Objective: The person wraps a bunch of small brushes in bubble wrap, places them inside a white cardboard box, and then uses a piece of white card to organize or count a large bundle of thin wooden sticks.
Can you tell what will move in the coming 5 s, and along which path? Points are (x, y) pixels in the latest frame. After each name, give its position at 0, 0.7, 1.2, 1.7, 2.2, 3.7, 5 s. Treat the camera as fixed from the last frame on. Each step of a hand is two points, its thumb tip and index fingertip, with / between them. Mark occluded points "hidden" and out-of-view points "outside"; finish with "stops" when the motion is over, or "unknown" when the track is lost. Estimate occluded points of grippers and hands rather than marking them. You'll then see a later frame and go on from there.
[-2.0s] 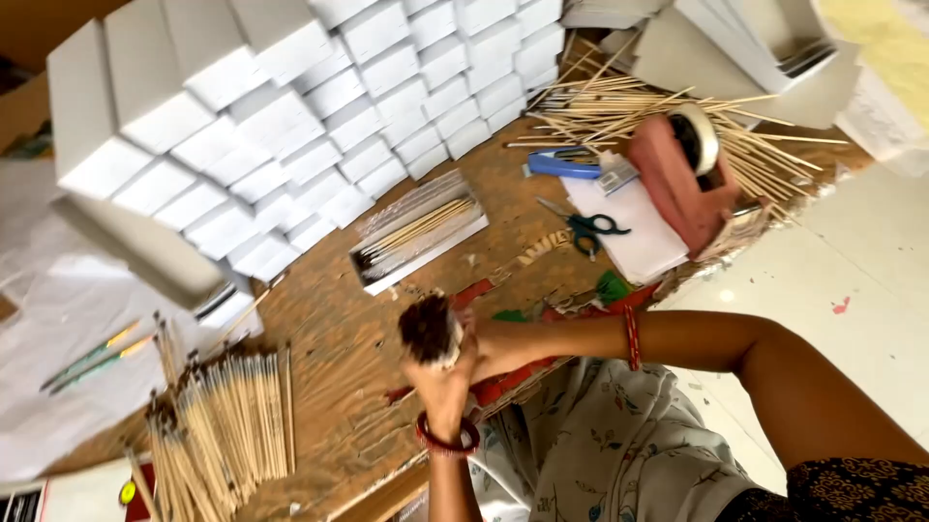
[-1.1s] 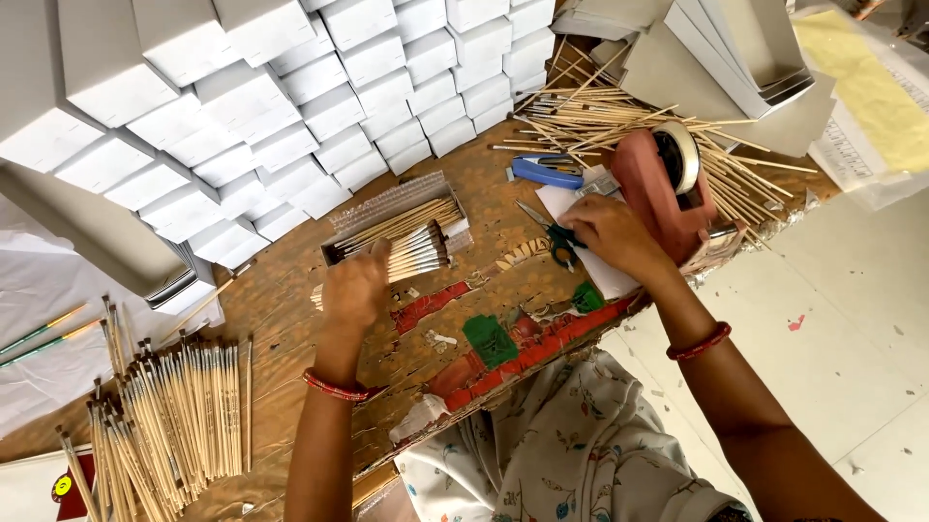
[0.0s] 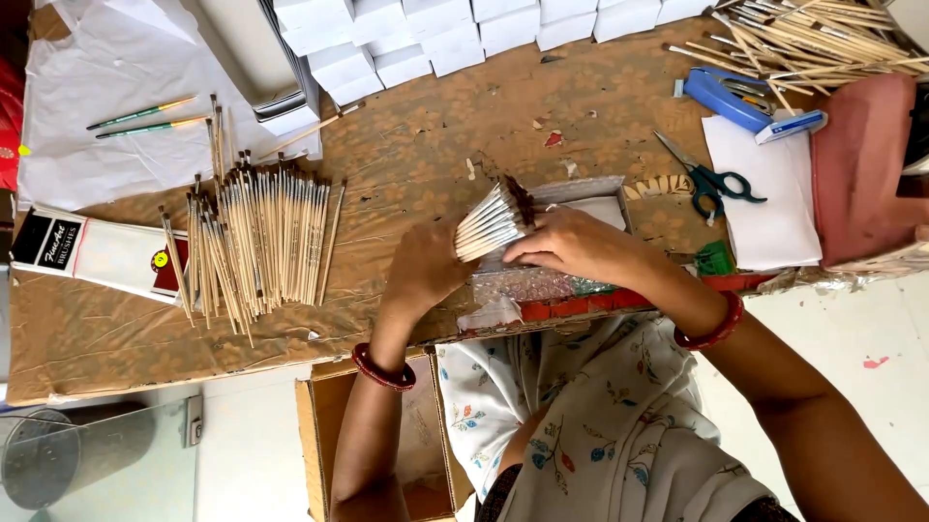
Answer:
bundle of small brushes: (479, 232) (543, 224) (544, 229) (568, 226) (566, 231) hidden hidden
white box tray with brushes: (559, 225) (550, 231) (550, 231) (550, 231) (550, 231) (553, 235) (532, 234)
white box lid: (247, 51) (247, 51) (247, 51) (247, 51) (247, 51) (247, 51) (116, 56)
white paper sheet: (765, 191) (765, 191) (765, 191) (765, 198) (794, 108) (562, 232) (525, 233)
bubble wrap liner: (530, 283) (593, 265) (593, 265) (593, 265) (593, 265) (594, 269) (532, 248)
left hand: (476, 257)/(472, 224) (543, 246)/(533, 214) (527, 255)/(526, 204) (536, 245)/(536, 201) (536, 240)/(533, 202) (538, 292)/(535, 244) (191, 79)/(178, 74)
right hand: (527, 265)/(514, 259) (635, 204)/(628, 190) (605, 302)/(577, 262) (735, 163)/(732, 160) (755, 149)/(762, 141) (614, 273)/(613, 246) (580, 233)/(559, 204)

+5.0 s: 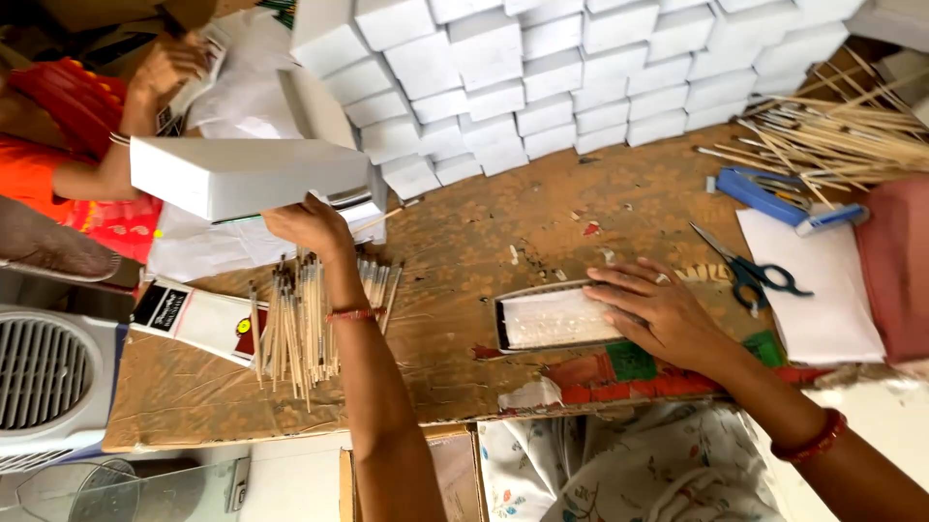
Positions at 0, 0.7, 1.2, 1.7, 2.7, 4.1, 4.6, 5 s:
white box tray with brushes: (566, 316) (573, 317) (497, 328) (472, 351) hidden hidden hidden hidden
white box lid: (247, 177) (566, 242) (566, 322) (508, 346) (518, 320) outside outside outside
white paper sheet: (559, 316) (589, 316) hidden hidden hidden hidden hidden hidden
bubble wrap liner: (563, 331) (593, 331) hidden hidden hidden hidden hidden hidden
left hand: (293, 187)/(284, 185) (573, 343)/(578, 296) (558, 345)/(551, 306) (498, 395)/(495, 369) (547, 342)/(487, 280) (699, 348)/(684, 311) (763, 389)/(746, 347) (773, 507)/(756, 464)
right hand: (612, 317)/(591, 290) (584, 215)/(586, 175) (644, 347)/(622, 297) (600, 353)/(561, 284) (523, 368)/(476, 308) outside outside (829, 472)/(806, 467)

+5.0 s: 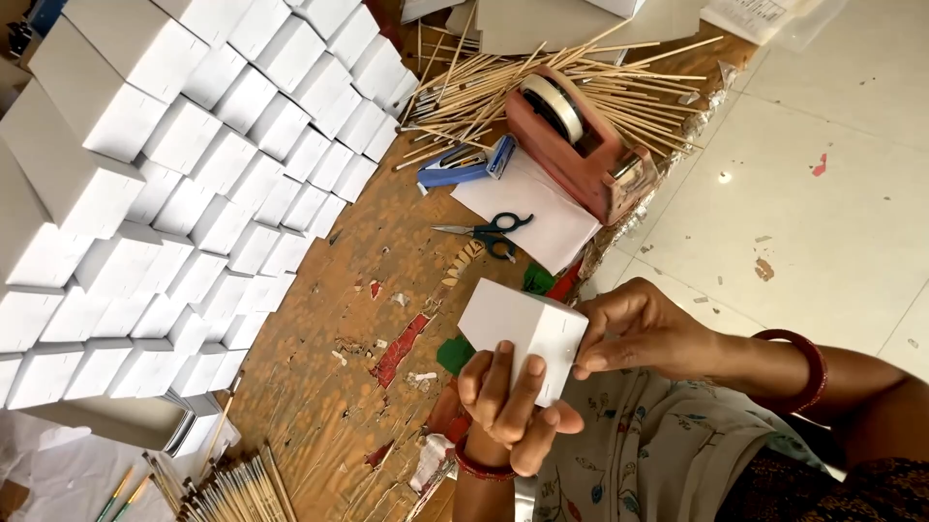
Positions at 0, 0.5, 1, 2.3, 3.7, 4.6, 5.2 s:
white box lid: (520, 336) (449, 316) (499, 312) (528, 299) (444, 336) (507, 356) (425, 364)
left hand: (577, 426)/(542, 408) (440, 378)/(432, 338) (486, 359)/(471, 337) (521, 367)/(506, 364) (435, 342)/(414, 343) (560, 449)/(530, 426) (426, 411)/(432, 370)
right hand: (597, 361)/(590, 365) (494, 308)/(516, 297) (550, 302)/(492, 270) (529, 345)/(530, 351) (625, 194)/(629, 188) (571, 374)/(578, 382) (491, 317)/(502, 304)

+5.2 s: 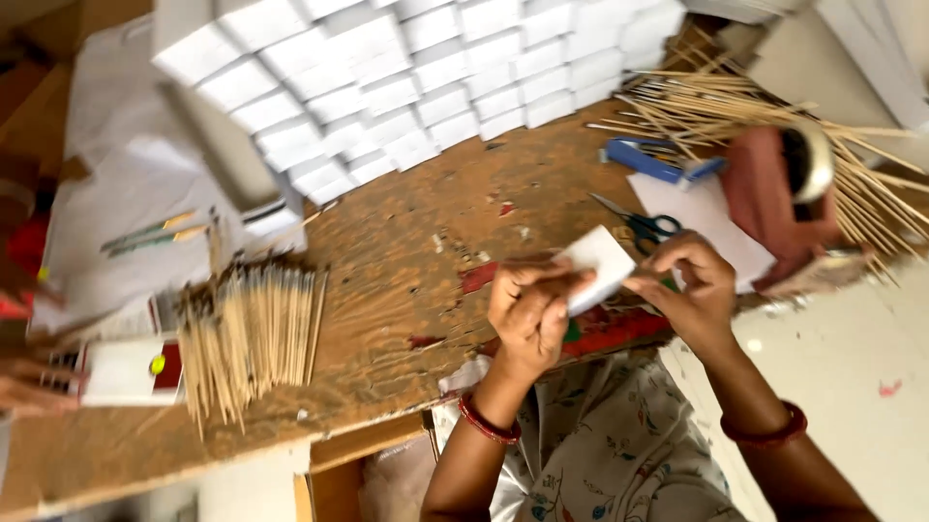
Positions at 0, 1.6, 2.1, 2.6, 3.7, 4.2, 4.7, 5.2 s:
white box lid: (588, 270) (595, 292) (566, 298) (568, 303) (560, 281) (563, 300) (590, 292) (612, 280)
right hand: (621, 281)/(637, 277) (634, 298)/(608, 249) (592, 308)/(573, 260) (595, 313)/(576, 266) (583, 292)/(567, 246) (595, 294)/(570, 255) (838, 264)/(866, 256) (868, 248)/(866, 247)

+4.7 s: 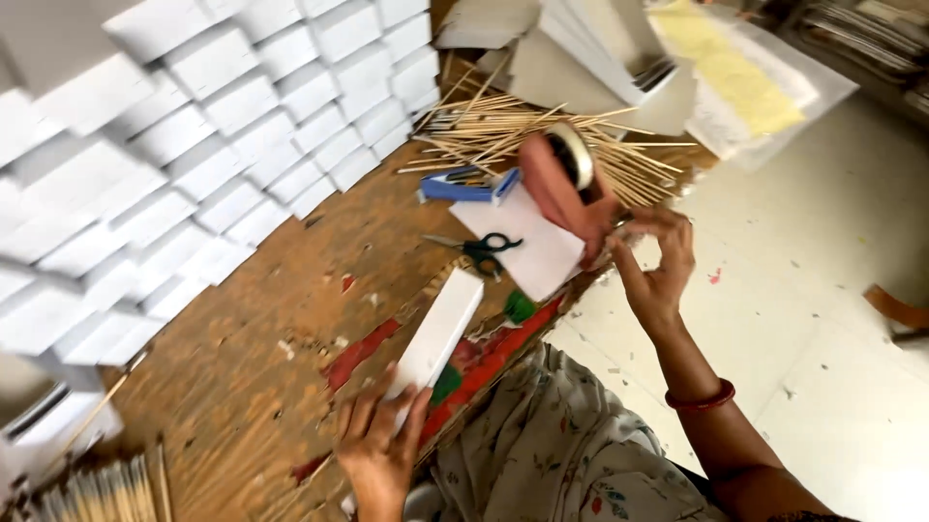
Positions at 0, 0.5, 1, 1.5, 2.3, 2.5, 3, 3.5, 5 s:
white box lid: (433, 345) (448, 325) (440, 322) (450, 327) (375, 390) (334, 399) (373, 360) outside hidden
empty white box tray: (610, 36) (610, 36) (610, 36) (610, 36) (610, 36) (610, 36) (610, 36) (610, 36) (398, 264)
left hand: (425, 393)/(410, 386) (432, 380)/(415, 382) (431, 386)/(419, 378) (439, 403)/(440, 380) (422, 457)/(336, 391) (388, 414)/(341, 392) (359, 411)/(340, 374) (352, 385)/(347, 368) outside
right hand: (603, 242)/(615, 232) (620, 219)/(618, 218) (615, 252)/(623, 265) (468, 343)/(468, 363) (447, 400)/(410, 369) (425, 456)/(392, 386) (440, 403)/(428, 383) (73, 88)/outside (402, 320)/(368, 322)

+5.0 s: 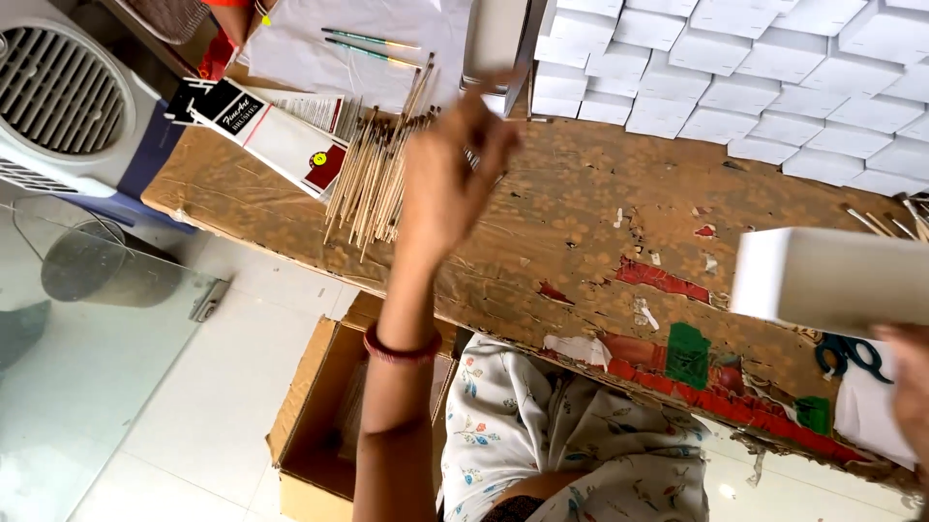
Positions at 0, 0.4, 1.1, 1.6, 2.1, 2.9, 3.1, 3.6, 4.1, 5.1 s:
empty white box tray: (835, 283) (681, 307) stops
bubble wrap sheet: hidden hidden hidden hidden hidden (414, 359) (428, 376) (445, 369) (491, 382) (685, 280)
brown cardboard carton: (356, 421) (365, 419) (371, 397) stops
left hand: (502, 114)/(506, 78) (370, 345)/(375, 352) (456, 381)/(454, 367) (434, 398)/(425, 382) (444, 394)/(440, 378) (378, 365)/(394, 358) (396, 367)/(424, 360) (362, 389)/(359, 399) (416, 514)/outside (637, 248)/(617, 177)
right hand: (820, 323)/(797, 294) (632, 384)/(627, 371) (530, 364)/(525, 351) (532, 368)/(519, 360) (530, 355)/(526, 348) (428, 411)/(419, 362) (438, 382)/(443, 334) (461, 374)/(456, 341) (553, 427)/(540, 390) (771, 289)/(833, 238)

